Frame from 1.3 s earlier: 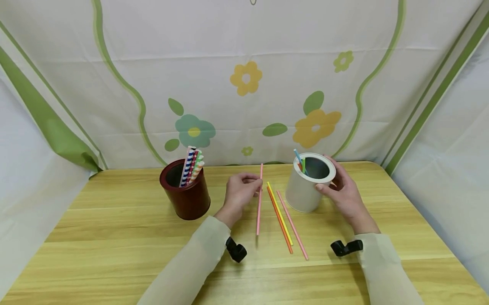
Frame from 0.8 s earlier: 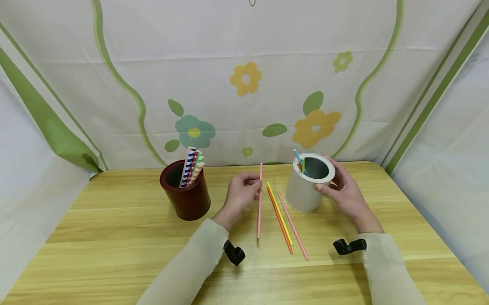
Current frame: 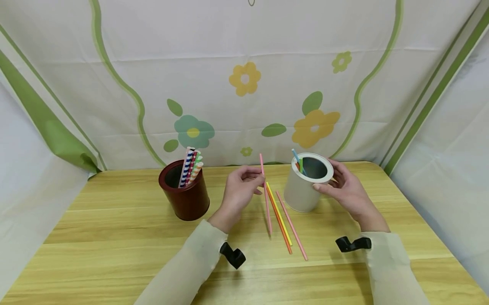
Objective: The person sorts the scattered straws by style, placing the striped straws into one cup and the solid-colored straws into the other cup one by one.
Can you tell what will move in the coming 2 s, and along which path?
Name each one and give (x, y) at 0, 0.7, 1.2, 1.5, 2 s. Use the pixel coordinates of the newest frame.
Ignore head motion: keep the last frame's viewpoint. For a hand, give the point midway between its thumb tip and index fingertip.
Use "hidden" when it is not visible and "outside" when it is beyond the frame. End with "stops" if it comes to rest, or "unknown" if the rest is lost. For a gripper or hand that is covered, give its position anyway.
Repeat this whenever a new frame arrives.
pink straw: (266, 195) (264, 178) (264, 166) (262, 161) (262, 152)
left hand: (264, 175) (258, 163) (256, 157) (251, 153) (250, 148)

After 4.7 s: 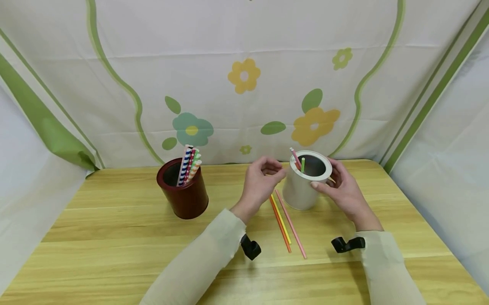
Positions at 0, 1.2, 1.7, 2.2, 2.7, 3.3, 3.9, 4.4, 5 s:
orange straw: (278, 219) (278, 219) (278, 218) (278, 220) (273, 225) (270, 222) (262, 217) (263, 209) (261, 197)
left hand: (284, 170) (270, 194) (269, 197) (267, 201) (263, 205) (264, 202) (260, 193) (257, 185) (253, 176)

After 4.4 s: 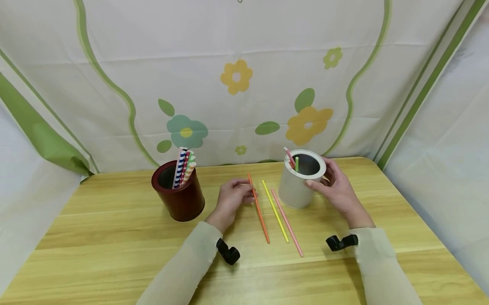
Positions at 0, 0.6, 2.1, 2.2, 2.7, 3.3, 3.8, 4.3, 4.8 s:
orange straw: (259, 209) (257, 197) (257, 146) (261, 147) (281, 157) (288, 161) (288, 163) (290, 157) (290, 157)
left hand: (252, 185) (248, 176) (239, 137) (244, 138) (268, 150) (286, 160) (287, 162) (285, 164) (281, 165)

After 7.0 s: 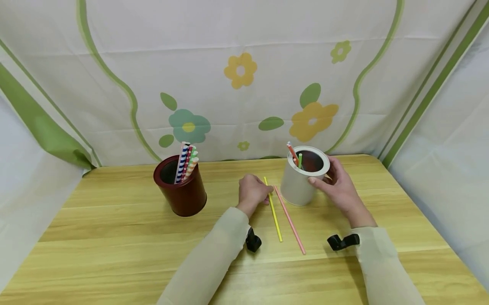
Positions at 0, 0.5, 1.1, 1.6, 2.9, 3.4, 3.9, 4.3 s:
yellow straw: (273, 209) (273, 210) (273, 212) (271, 209) (265, 201) (260, 187) (259, 164) (255, 147)
left hand: (271, 193) (267, 193) (267, 192) (264, 189) (255, 180) (252, 168) (246, 153) (241, 137)

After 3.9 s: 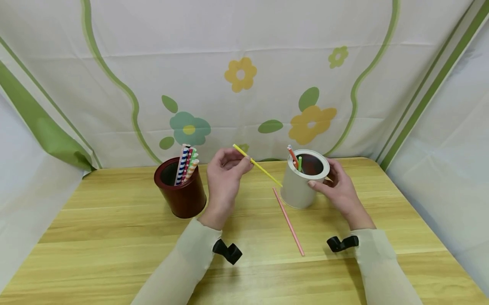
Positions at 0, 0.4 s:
yellow straw: (258, 166) (255, 150)
left hand: (246, 155) (241, 140)

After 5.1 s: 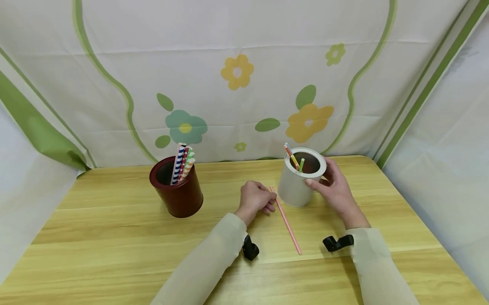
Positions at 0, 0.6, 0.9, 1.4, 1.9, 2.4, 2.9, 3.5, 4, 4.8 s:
pink straw: (286, 220) (271, 225) (273, 226) (271, 221) (259, 198) (254, 169) (256, 152) (260, 144) (268, 144) (286, 158)
left hand: (274, 198) (273, 202) (271, 200) (264, 193) (250, 172) (241, 150) (240, 136) (242, 128) (252, 127) (277, 145)

